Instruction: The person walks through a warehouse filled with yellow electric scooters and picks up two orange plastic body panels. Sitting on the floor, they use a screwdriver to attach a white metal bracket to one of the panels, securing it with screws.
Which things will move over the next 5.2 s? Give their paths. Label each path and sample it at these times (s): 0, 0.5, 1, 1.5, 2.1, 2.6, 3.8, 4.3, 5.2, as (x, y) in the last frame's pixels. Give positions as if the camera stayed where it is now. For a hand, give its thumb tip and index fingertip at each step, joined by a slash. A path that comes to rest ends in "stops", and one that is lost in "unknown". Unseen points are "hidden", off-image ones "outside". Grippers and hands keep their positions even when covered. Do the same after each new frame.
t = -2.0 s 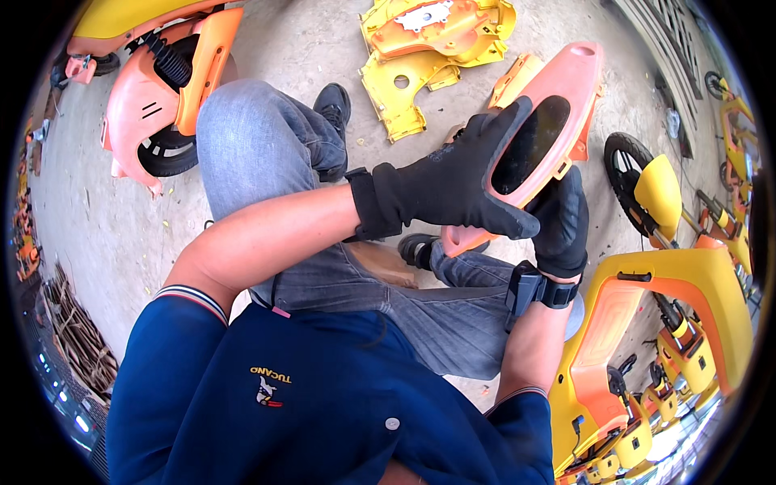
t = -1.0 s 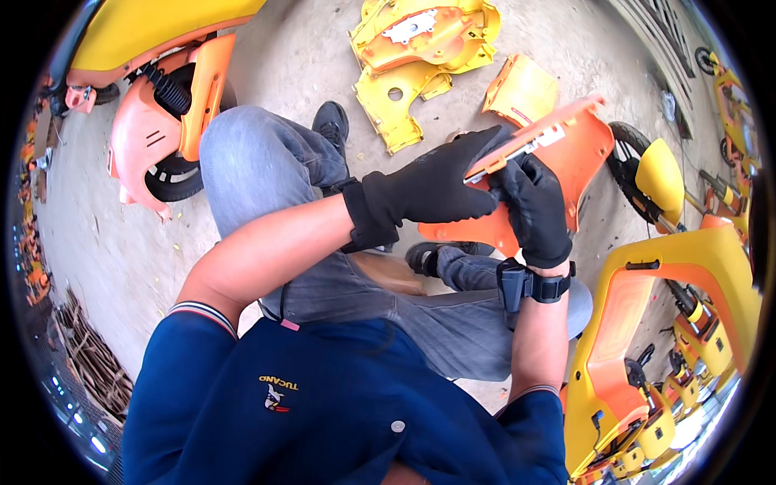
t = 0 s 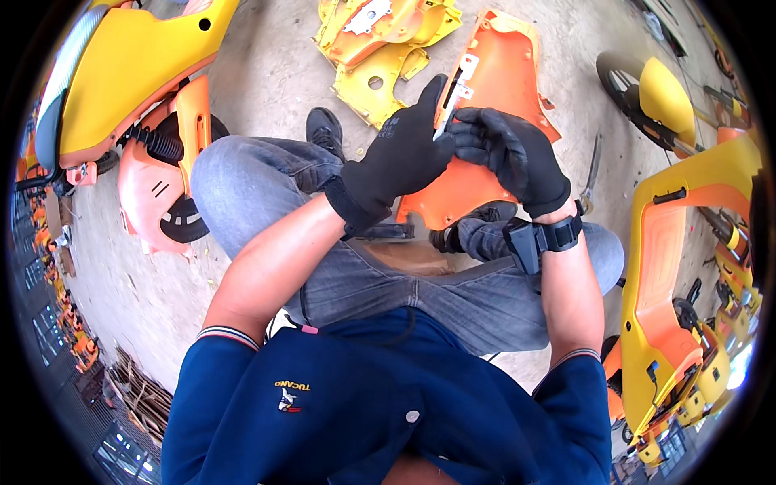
orange plastic body panel: (491, 109) (481, 121) (483, 127) (496, 115) (504, 113) (499, 112) (480, 127) (483, 130) (488, 133)
white bracket with black oval face: (451, 103) (449, 103) (453, 108) (459, 116) (456, 116) (448, 121) (454, 111) (460, 110) (468, 116)
left hand: (447, 140)/(441, 80) (442, 139)/(433, 81) (444, 144)/(444, 74) (449, 148)/(456, 77) (461, 150)/(460, 74) (470, 144)/(464, 103) (451, 141)/(452, 91) (455, 143)/(457, 105) (452, 148)/(456, 102)
right hand: (493, 114)/(464, 118) (493, 116)/(482, 109) (487, 114)/(481, 119) (469, 131)/(467, 143) (460, 130)/(461, 144) (459, 138)/(462, 147) (495, 108)/(486, 105) (485, 113)/(480, 108) (481, 115)/(477, 106)

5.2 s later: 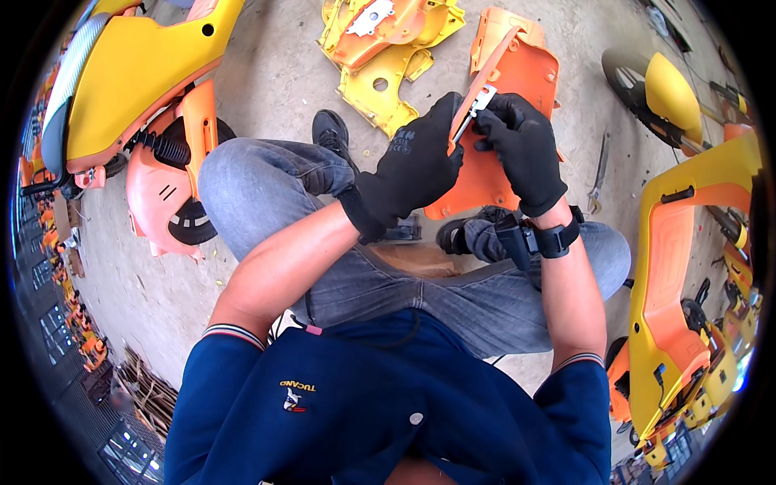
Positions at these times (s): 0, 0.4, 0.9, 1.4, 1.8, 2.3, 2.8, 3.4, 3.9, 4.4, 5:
orange plastic body panel: (491, 133) (488, 141) (483, 131) (440, 95) (448, 99) (452, 90) (426, 90) (426, 83) (454, 95) (482, 134) (482, 148)
white bracket with black oval face: (470, 116) (464, 116) (450, 109) (389, 74) (403, 87) (407, 84) (369, 72) (382, 84) (412, 82) (456, 101) (462, 111)
black screwdriver: hidden hidden hidden hidden hidden hidden hidden hidden hidden (532, 98) (500, 117)
left hand: (455, 150)/(458, 103) (451, 150)/(451, 103) (449, 141)/(448, 103) (412, 103)/(406, 85) (421, 112)/(410, 95) (417, 113)/(407, 82) (387, 99)/(380, 78) (402, 110)/(391, 96) (418, 119)/(405, 83) (446, 139)/(441, 120) (451, 149)/(453, 120)
right hand: (483, 115)/(479, 106) (477, 112)/(471, 107) (475, 116)/(468, 100) (539, 139)/(538, 134) (501, 194)/(511, 181) (499, 181)/(499, 181) (493, 141)/(492, 142) (489, 135)/(491, 134) (503, 137)/(504, 138) (544, 109)/(536, 76) (503, 133)/(501, 99)

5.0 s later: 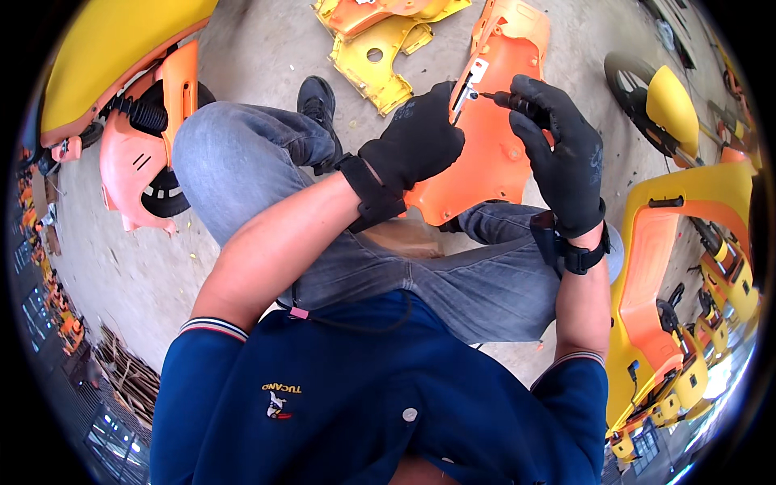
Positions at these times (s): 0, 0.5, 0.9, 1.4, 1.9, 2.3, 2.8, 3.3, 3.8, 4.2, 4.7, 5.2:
orange plastic body panel: (485, 131) (485, 130) (486, 129) (486, 132) (486, 142) (488, 142) (487, 143) (486, 145) (486, 147) stops
white bracket with black oval face: (468, 91) (470, 92) (471, 90) (475, 93) (478, 95) (483, 100) (482, 103) (480, 105) stops
black screwdriver: (515, 103) (514, 106) (512, 106) (508, 106) (505, 109) (499, 113) (494, 115) (493, 117) (494, 119) (497, 124) stops
left hand: (453, 128)/(457, 99) (458, 130)/(463, 96) (457, 129)/(461, 99) (457, 132)/(464, 100) (456, 136)/(465, 104) (456, 143)/(463, 109) (458, 146)/(464, 112) (456, 147)/(463, 115) (456, 149)/(463, 114) stops
right hand: (516, 120)/(519, 85) (517, 125)/(517, 91) (513, 124)/(515, 91) (505, 119)/(512, 91) (502, 126)/(510, 94) (503, 126)/(503, 98) (500, 129)/(497, 102) (502, 132)/(503, 106) (502, 133)/(499, 110) (495, 137)/(497, 110) (500, 136)/(499, 112) (499, 139)/(496, 119)

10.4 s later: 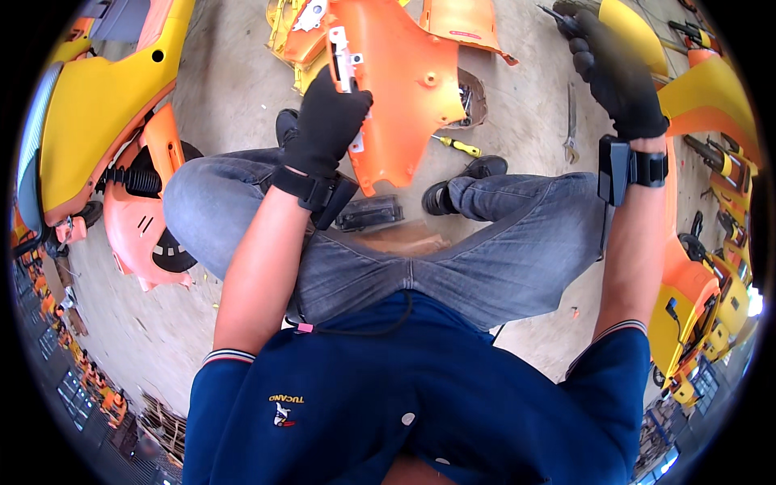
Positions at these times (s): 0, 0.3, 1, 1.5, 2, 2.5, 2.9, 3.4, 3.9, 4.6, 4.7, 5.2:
orange plastic body panel: (394, 87) (378, 84) (379, 80) (361, 69) (362, 68) (361, 70) (362, 70) (364, 71) (356, 70) (332, 61) (341, 62) (377, 63)
white bracket with black oval face: (346, 75) (323, 73) (327, 83) (312, 81) (312, 80) (311, 80) (311, 80) (315, 79) (307, 78) (286, 77) (294, 74) (323, 72)
left hand: (366, 94)/(358, 83) (349, 95)/(341, 80) (351, 100)/(341, 91) (339, 86)/(331, 79) (337, 82)/(331, 80) (337, 84)/(332, 81) (338, 85)/(332, 84) (341, 85)/(336, 86) (335, 85)/(328, 82) (314, 92)/(309, 75) (319, 85)/(314, 73) (354, 84)/(345, 73)
right hand: (587, 20)/(573, 13) (527, 8)/outside (462, 89)/(455, 88) (451, 121)/(453, 125) (431, 123)/(426, 115) (454, 114)/(453, 107) (438, 112)/(434, 112) (437, 117)/(432, 108) (432, 111)/(426, 105) (432, 114)/(433, 108) (437, 107)/(438, 102) (466, 60)/(464, 63)

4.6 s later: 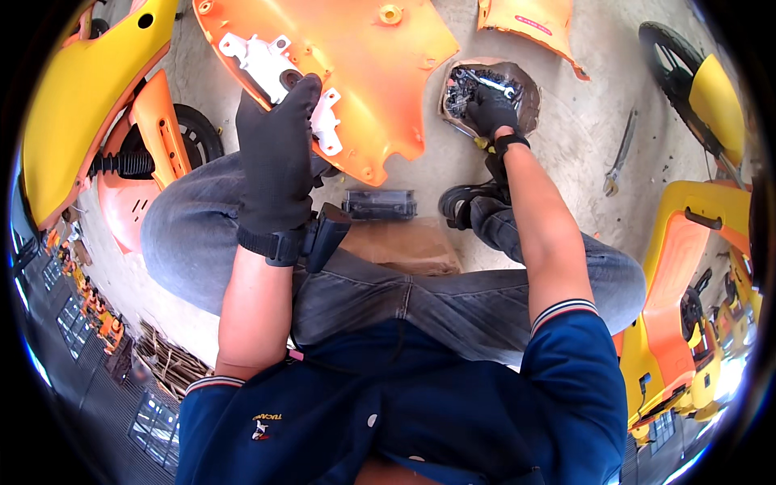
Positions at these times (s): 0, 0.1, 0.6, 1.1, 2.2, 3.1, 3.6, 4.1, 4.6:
orange plastic body panel: (346, 55) (358, 62) (410, 71) (467, 110) (485, 153) (477, 167) (480, 151) (479, 150) (477, 144)
white bracket with black oval face: (279, 78) (288, 77) (331, 73) (389, 99) (402, 184) (474, 155) hidden hidden hidden
black screwdriver: hidden hidden hidden hidden hidden (553, 192) (546, 190) (543, 196) (539, 203)
left hand: (316, 102)/(312, 73) (323, 97)/(317, 74) (373, 100)/(362, 77) (418, 145)/(407, 116) (430, 174)/(449, 100) (494, 219)/(478, 99) (490, 213)/(475, 107) (491, 217)/(471, 96) (484, 215)/(450, 74)
right hand: (471, 103)/(474, 95) (479, 98)/(482, 91) (531, 70)/(527, 71) (574, 132)/(571, 148) (580, 143)/(571, 149) (507, 183)/(504, 148) (502, 183)/(502, 156) (497, 185)/(514, 156) (500, 190)/(522, 165)

